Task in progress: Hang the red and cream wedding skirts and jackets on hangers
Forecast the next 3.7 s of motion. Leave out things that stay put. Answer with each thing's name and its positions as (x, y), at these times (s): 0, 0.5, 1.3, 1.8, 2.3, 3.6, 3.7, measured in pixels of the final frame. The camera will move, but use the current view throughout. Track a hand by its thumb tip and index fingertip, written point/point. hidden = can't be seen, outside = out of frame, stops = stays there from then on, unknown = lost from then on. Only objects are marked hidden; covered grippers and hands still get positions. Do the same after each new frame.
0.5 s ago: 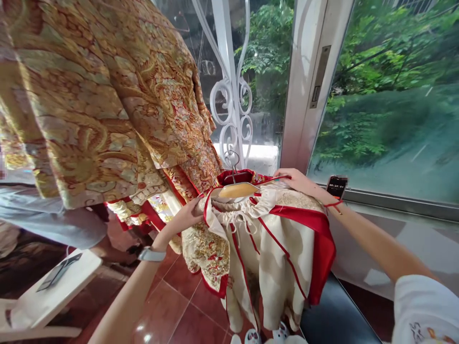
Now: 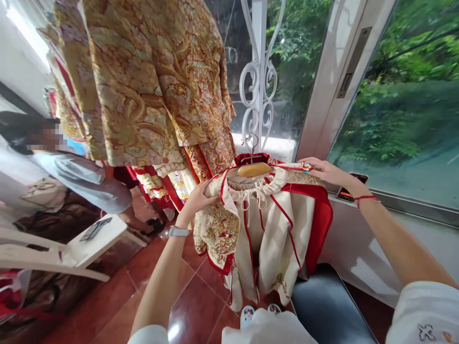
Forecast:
cream and gold embroidered jacket with red trim: (244, 210) (240, 216) (242, 212) (247, 213) (243, 211) (255, 207) (255, 208)
left hand: (220, 200)/(214, 183) (212, 198)/(211, 192) (213, 199)/(210, 192) (211, 202)/(208, 198) unknown
right hand: (299, 179)/(296, 176) (298, 174)/(297, 180) (313, 186)/(309, 181) (291, 224)/(287, 209) (289, 216)/(290, 209) (295, 245)/(300, 244) (296, 244)/(302, 243)

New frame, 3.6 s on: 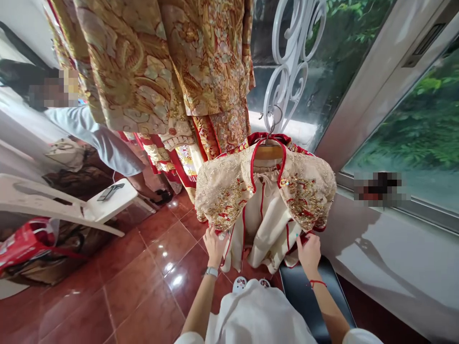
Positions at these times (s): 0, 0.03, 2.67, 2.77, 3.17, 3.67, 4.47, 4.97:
cream and gold embroidered jacket with red trim: (264, 193) (264, 194) (247, 195) (250, 193) (259, 196) (262, 195) (265, 201) (268, 198)
left hand: (225, 235)/(218, 229) (224, 233)/(219, 228) (241, 248)/(237, 244) unknown
right hand: (300, 237)/(306, 237) (302, 236)/(308, 236) (209, 157)/(205, 156) (205, 158)/(201, 155) (232, 166)/(225, 168) (256, 185)/(241, 180) (274, 229)/(270, 228) (291, 243)/(292, 233)

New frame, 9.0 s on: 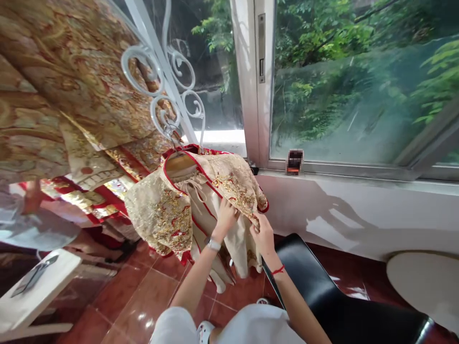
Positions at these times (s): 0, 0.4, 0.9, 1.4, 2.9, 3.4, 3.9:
cream and gold embroidered jacket with red trim: (197, 203) (201, 200) (202, 212) (196, 204) (209, 202) (210, 208) (207, 212)
left hand: (229, 211)/(228, 203) (180, 241)/(174, 229) (206, 236)/(199, 224) (180, 215)/(174, 209) (220, 269)/(218, 271) (216, 287)/(212, 289) (200, 303)/(195, 309)
right hand: (255, 225)/(251, 213) (253, 224)/(252, 216) (218, 238)/(212, 233) (223, 191)/(226, 185) (224, 258)/(230, 254) unknown

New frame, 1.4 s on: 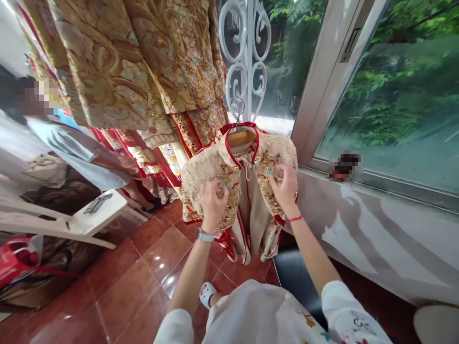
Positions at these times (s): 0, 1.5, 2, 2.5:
cream and gold embroidered jacket with red trim: (240, 182) (243, 184) (245, 190) (243, 192)
left hand: (225, 187)/(220, 180) (244, 246)/(240, 247) (240, 260)/(235, 260) (225, 267)/(220, 270)
right hand: (270, 176)/(272, 171) (250, 238)/(254, 237) unknown

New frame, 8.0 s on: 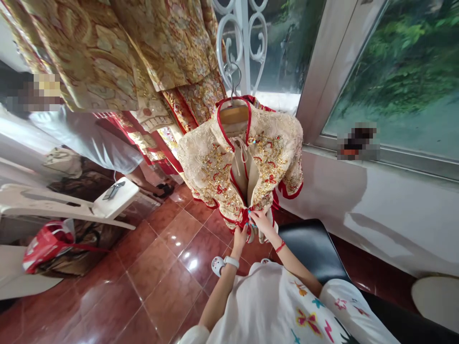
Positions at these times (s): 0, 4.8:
left hand: (248, 224)/(245, 229) (239, 212)/(238, 213)
right hand: (247, 213)/(251, 221) (237, 154)/(238, 153)

